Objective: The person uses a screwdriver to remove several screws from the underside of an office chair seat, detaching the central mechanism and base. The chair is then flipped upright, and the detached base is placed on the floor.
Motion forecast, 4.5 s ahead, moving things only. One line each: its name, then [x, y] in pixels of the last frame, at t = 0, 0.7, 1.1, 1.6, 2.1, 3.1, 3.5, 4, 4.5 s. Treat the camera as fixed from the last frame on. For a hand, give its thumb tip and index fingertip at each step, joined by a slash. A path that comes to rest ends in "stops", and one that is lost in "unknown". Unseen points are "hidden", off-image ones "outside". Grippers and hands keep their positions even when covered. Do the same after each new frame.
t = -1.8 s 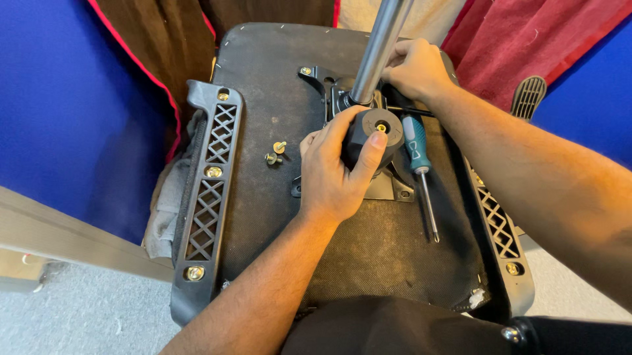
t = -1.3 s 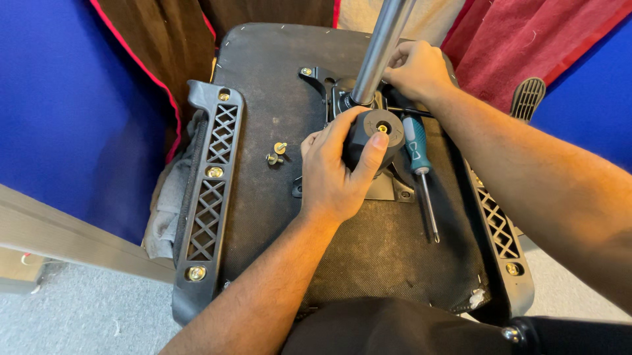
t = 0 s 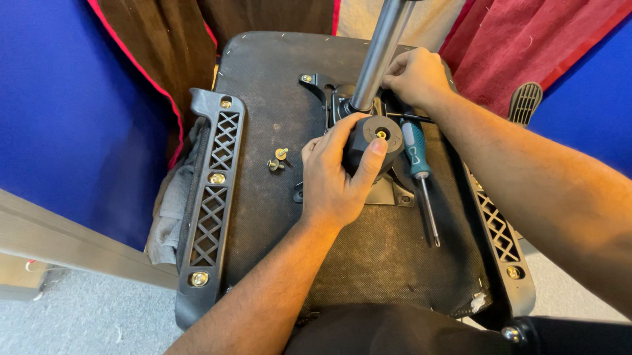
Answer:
brass screw with washer: hidden [403, 66] [402, 71] [400, 79] [397, 92] [390, 85] [398, 78] [387, 85] hidden
left hand: [383, 144]/[370, 121] [382, 145]/[371, 122] [383, 145]/[371, 122] [382, 145]/[368, 121] [380, 109]/[377, 91] [402, 97]/[385, 77] [409, 93]/[398, 74] [399, 92]/[388, 78] [344, 95]/[347, 93]
right hand: [384, 80]/[392, 80] [411, 56]/[402, 54] [389, 85]/[392, 80] [391, 69]/[397, 72] [412, 83]/[407, 90] [439, 59]/[441, 47] [429, 70]/[426, 63] [414, 90]/[408, 70] [409, 86]/[411, 81]

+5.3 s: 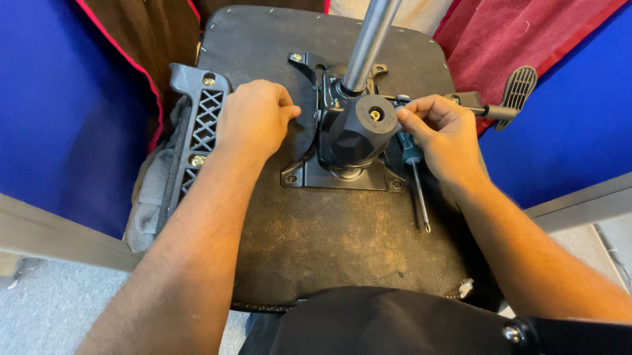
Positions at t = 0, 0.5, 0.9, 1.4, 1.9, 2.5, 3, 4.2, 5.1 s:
left hand: [293, 106]/[286, 107] [293, 53]/[291, 43] [301, 49]/[287, 34] [299, 51]/[293, 44] [301, 49]/[288, 41] [302, 54]/[296, 48] [301, 53]/[292, 49] [303, 53]/[294, 48] [304, 49]/[288, 49]

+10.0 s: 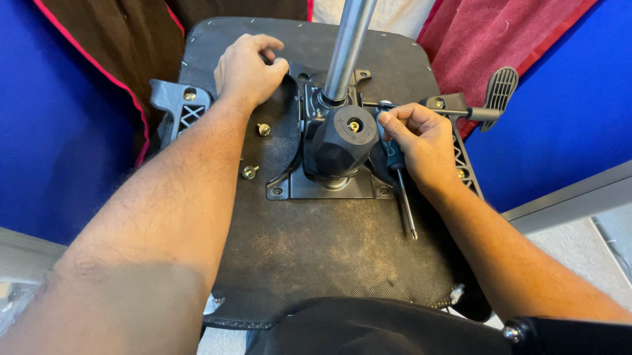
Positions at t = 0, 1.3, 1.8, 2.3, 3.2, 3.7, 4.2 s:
left hand: [284, 60]/[276, 52] [283, 63]/[278, 57] [280, 61]/[279, 55] [265, 43]/[270, 47] [278, 37]/[272, 44] [368, 81]/[365, 86] [336, 62]/[355, 45]
right hand: [384, 116]/[383, 123] [384, 117]/[383, 124] [383, 116]/[382, 123] [383, 117]/[382, 124] [384, 116]/[383, 123] [378, 100]/[377, 89] [381, 94]/[378, 80]

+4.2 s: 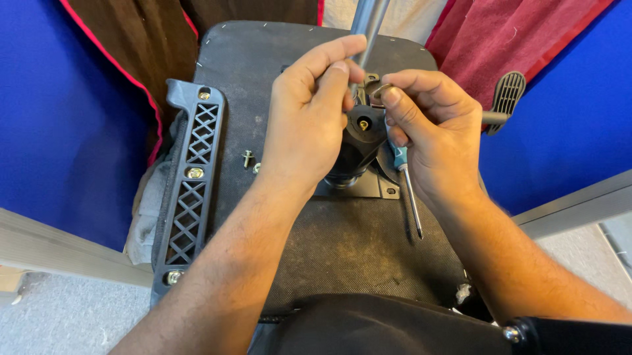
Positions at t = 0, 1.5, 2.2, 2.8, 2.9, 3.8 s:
chair base with gas cylinder and mechanism: [355, 104] [355, 104] [355, 104] [355, 104] [355, 104] [343, 105]
left hand: [349, 61]/[368, 45] [361, 79]/[377, 74] [254, 131]/[254, 122] [266, 127]/[256, 107] [294, 115]/[277, 93] [364, 7]/[372, 12]
right hand: [391, 95]/[389, 80] [382, 81]/[387, 69] [408, 114]/[408, 110] [395, 134]/[400, 120] [392, 136]/[399, 122] [386, 145]/[400, 121]

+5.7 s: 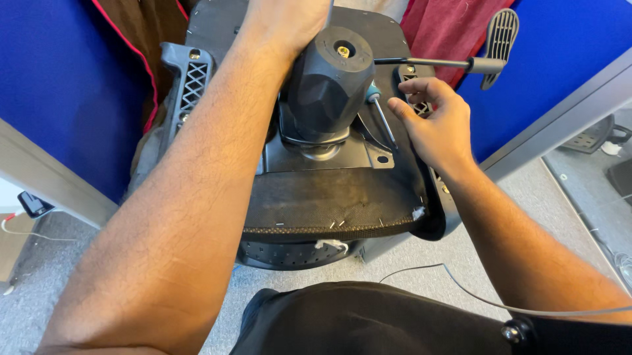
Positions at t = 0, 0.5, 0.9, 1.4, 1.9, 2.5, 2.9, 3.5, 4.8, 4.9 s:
chair base with gas cylinder and mechanism: hidden hidden hidden [375, 304] [370, 255] [387, 291] [395, 338] [389, 345] [370, 314] [367, 305]
right hand: [392, 102]/[404, 86] [437, 139]/[440, 130] [503, 185]/[500, 174] [610, 302]/[577, 258] outside outside outside outside outside/[396, 351] outside/[394, 343]

